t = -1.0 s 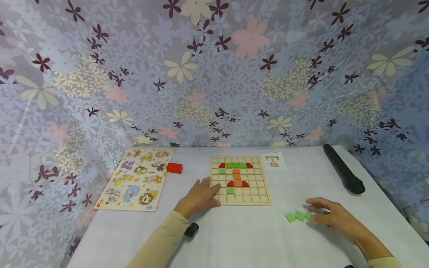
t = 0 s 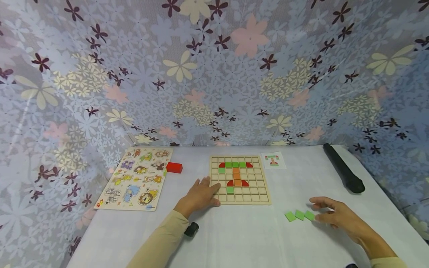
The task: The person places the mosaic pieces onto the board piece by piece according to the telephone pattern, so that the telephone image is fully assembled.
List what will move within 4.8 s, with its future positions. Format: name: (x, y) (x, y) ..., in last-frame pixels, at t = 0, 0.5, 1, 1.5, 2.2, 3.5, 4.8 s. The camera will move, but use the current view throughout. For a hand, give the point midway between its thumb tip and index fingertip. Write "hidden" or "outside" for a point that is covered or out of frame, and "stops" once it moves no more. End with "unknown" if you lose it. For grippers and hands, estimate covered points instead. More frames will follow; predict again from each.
green square mosaic tile: (310, 216) (310, 216) (310, 216) (310, 216) (312, 217) (268, 164) (250, 170)
right hand: (315, 207) (314, 208) (313, 207) (311, 209) (312, 216) (272, 162) (256, 169)

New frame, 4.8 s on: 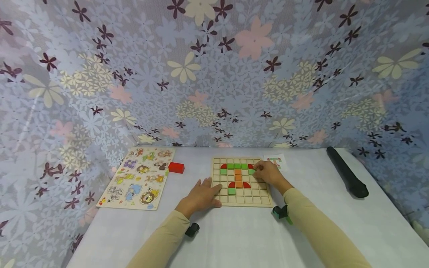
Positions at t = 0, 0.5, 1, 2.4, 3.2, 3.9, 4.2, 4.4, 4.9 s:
green square mosaic tile: (301, 218) (301, 218) (301, 218) (302, 217) (290, 180) (245, 183) (240, 190) stops
right hand: (258, 171) (259, 170) (298, 173) (304, 214) (292, 179) (251, 183) (246, 191) (246, 191) (283, 192)

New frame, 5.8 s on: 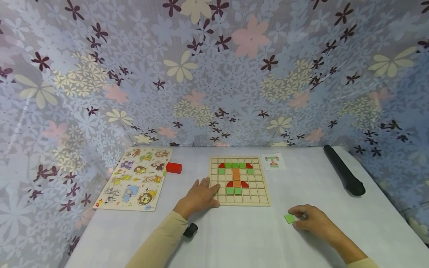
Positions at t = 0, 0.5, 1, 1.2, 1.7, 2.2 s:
green square mosaic tile: (290, 218) (289, 219) (291, 218) (290, 214) (276, 188) (251, 184)
right hand: (295, 216) (293, 218) (294, 217) (291, 212) (280, 187) (258, 182)

